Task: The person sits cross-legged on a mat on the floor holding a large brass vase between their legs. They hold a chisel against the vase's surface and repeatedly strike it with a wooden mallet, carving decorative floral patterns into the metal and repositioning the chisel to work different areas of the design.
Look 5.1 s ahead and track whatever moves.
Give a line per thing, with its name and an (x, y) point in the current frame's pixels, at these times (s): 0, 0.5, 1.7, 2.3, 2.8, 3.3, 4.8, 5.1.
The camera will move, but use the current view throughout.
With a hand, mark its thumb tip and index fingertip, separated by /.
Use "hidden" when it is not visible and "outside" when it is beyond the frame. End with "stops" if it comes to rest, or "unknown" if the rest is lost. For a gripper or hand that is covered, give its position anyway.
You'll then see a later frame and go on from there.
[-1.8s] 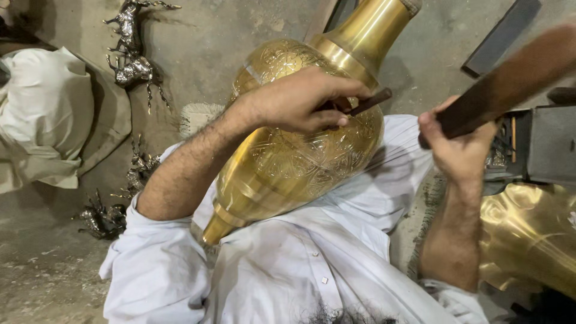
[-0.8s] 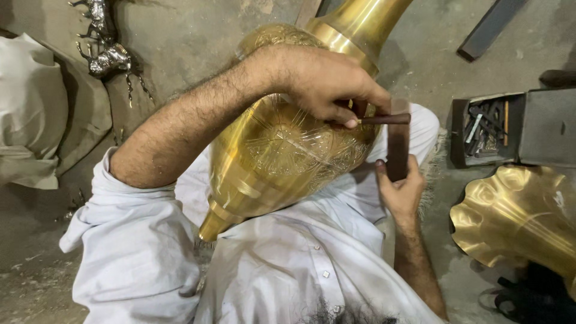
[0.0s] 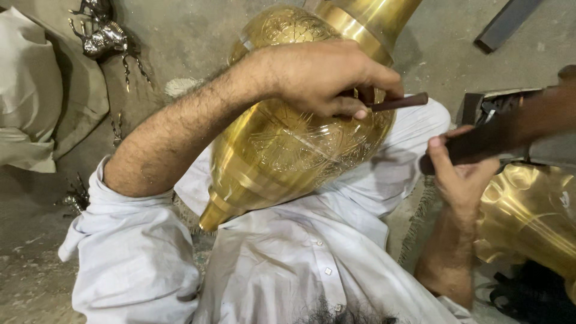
dark metal chisel: (394, 103) (356, 104) (376, 101) (391, 120) (392, 139) (389, 148) (382, 105) (388, 108)
flat wooden mallet: (504, 131) (515, 69) (484, 70) (496, 97) (445, 134) (480, 155) (450, 135) (501, 151)
left hand: (367, 121)/(396, 97) (347, 130)/(356, 96) (366, 126)/(376, 89) (368, 138)/(392, 115) (360, 153)/(389, 138) (357, 158)/(398, 145) (354, 112)/(395, 114) (359, 116)/(403, 107)
right hand: (439, 140)/(448, 138) (474, 108)/(506, 86) (442, 105)/(464, 91) (438, 128)/(458, 122) (416, 161)/(436, 152) (425, 166)/(441, 162) (416, 150)/(437, 149) (429, 148)/(447, 147)

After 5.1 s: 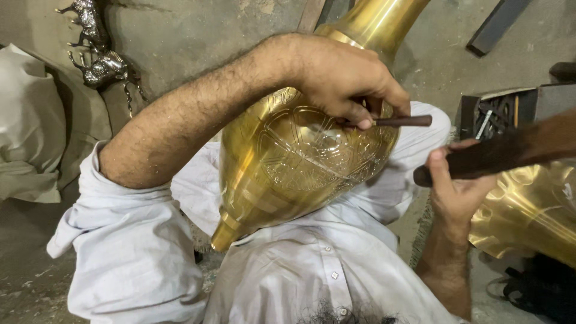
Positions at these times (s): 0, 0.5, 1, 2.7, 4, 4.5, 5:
dark metal chisel: (396, 121) (387, 112) (346, 108) (361, 91) (382, 135) (382, 126) (374, 102)
flat wooden mallet: (504, 151) (450, 88) (440, 49) (516, 38) (497, 170) (503, 140) (509, 77)
left hand: (368, 132)/(410, 119) (364, 132)/(390, 99) (346, 133)/(343, 100) (355, 118)/(358, 81) (351, 141)/(394, 139) (354, 139)/(395, 125) (352, 124)/(375, 94)
right hand: (434, 152)/(451, 150) (461, 131)/(488, 112) (482, 90)/(500, 43) (458, 68)/(473, 35) (411, 170)/(425, 168) (423, 161)/(442, 155) (461, 128)/(482, 118)

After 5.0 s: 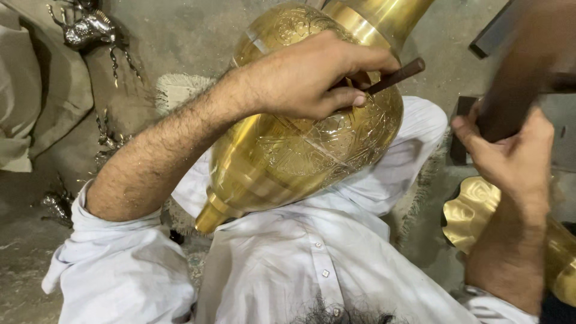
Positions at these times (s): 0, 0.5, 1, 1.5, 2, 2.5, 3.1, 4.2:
dark metal chisel: (392, 79) (389, 77) (389, 80) (395, 66) (403, 74) (388, 73) (341, 76) (360, 45)
flat wooden mallet: (525, 72) (476, 69) (569, 50) (418, 112) (479, 67) (509, 40) outside (446, 31)
left hand: (364, 102)/(394, 71) (363, 101)/(394, 63) (361, 105)/(389, 68) (377, 99)/(395, 58) (380, 101)/(406, 63) (370, 101)/(386, 61) (345, 103)/(339, 67) (352, 83)/(355, 33)
right hand: (468, 122)/(490, 114) (474, 110)/(502, 96) (479, 115)/(505, 106) (411, 148)/(427, 129) (472, 105)/(498, 91) (485, 65)/(512, 43) (501, 34)/outside (496, 58)/(493, 29)

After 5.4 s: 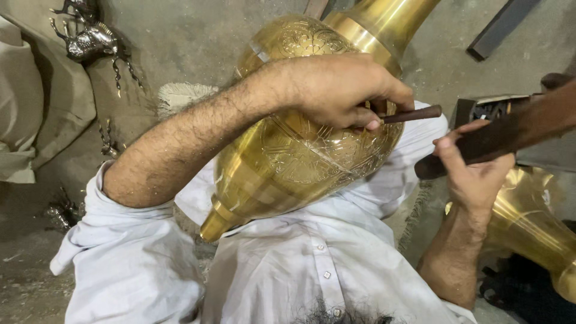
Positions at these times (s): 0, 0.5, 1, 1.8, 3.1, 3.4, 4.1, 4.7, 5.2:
dark metal chisel: (407, 116) (402, 108) (397, 104) (405, 103) (412, 135) (409, 146) (407, 106) (417, 112) (404, 101)
flat wooden mallet: (504, 132) (516, 118) (517, 74) (446, 101) (530, 144) (464, 148) (416, 126) (512, 114) (488, 82)
left hand: (379, 133)/(407, 113) (376, 128)/(400, 103) (374, 128)/(395, 98) (384, 126)/(407, 96) (383, 152)/(419, 131) (377, 158)/(415, 143) (387, 130)/(405, 100) (392, 131)/(416, 106) (385, 124)/(401, 94)
right hand: (440, 143)/(457, 136) (448, 132)/(463, 128) (463, 122)/(479, 114) (435, 128)/(452, 112) (443, 142)/(463, 136) (438, 155)/(457, 152) (406, 157)/(422, 142) (455, 141)/(470, 129) (468, 115)/(491, 92)

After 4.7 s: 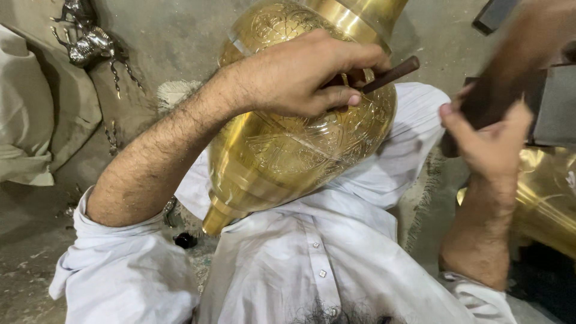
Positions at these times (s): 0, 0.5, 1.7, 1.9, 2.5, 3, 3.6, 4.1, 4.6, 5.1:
dark metal chisel: (387, 78) (370, 66) (298, 110) (345, 78) (404, 71) (368, 66) (315, 102) (325, 96) (400, 77) (418, 108)
flat wooden mallet: (508, 76) (474, 39) (380, 56) (446, 34) (521, 94) (547, 27) (398, 22) (324, 37) (490, 49) (481, 118)
left hand: (362, 102)/(386, 71) (352, 94)/(365, 58) (309, 119)/(289, 100) (347, 107)/(339, 64) (380, 100)/(409, 62) (359, 96)/(371, 54) (333, 113)/(315, 96) (331, 116)/(330, 101) (378, 107)/(396, 77) (387, 126)/(420, 108)
right hand: (445, 113)/(463, 98) (454, 81)/(478, 51) (499, 60)/(489, 16) (480, 88)/(502, 37) (465, 102)/(484, 84) (478, 71)/(495, 43) (476, 33)/outside (488, 29)/outside (499, 84)/(517, 52) (453, 136)/(478, 130)

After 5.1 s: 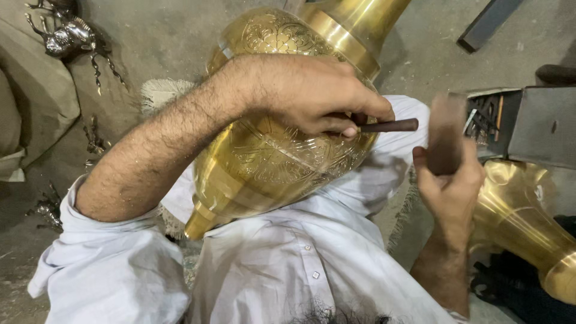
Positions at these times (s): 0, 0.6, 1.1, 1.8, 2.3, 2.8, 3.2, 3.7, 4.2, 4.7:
dark metal chisel: (385, 127) (383, 105) (378, 92) (293, 102) (285, 104) (332, 65) (379, 87) (189, 43) (109, 118) (101, 138)
flat wooden mallet: (445, 135) (466, 119) (502, 92) (345, 35) (348, 41) (449, 10) (491, 87) (382, 156) (333, 205) (333, 205)
left hand: (357, 142)/(387, 127) (351, 125)/(370, 104) (350, 115)/(379, 87) (305, 117)/(294, 90) (298, 111)/(282, 94) (323, 97)/(326, 66) (352, 110)/(374, 87) (209, 71)/(201, 39) (127, 127)/(111, 112) (122, 147)/(106, 131)
right hand: (421, 151)/(443, 146) (416, 148)/(435, 136) (451, 127)/(474, 117) (454, 29)/(444, 8) (448, 12)/outside (464, 41)/(474, 22) (447, 118)/(472, 105) (360, 167)/(390, 147) outside outside

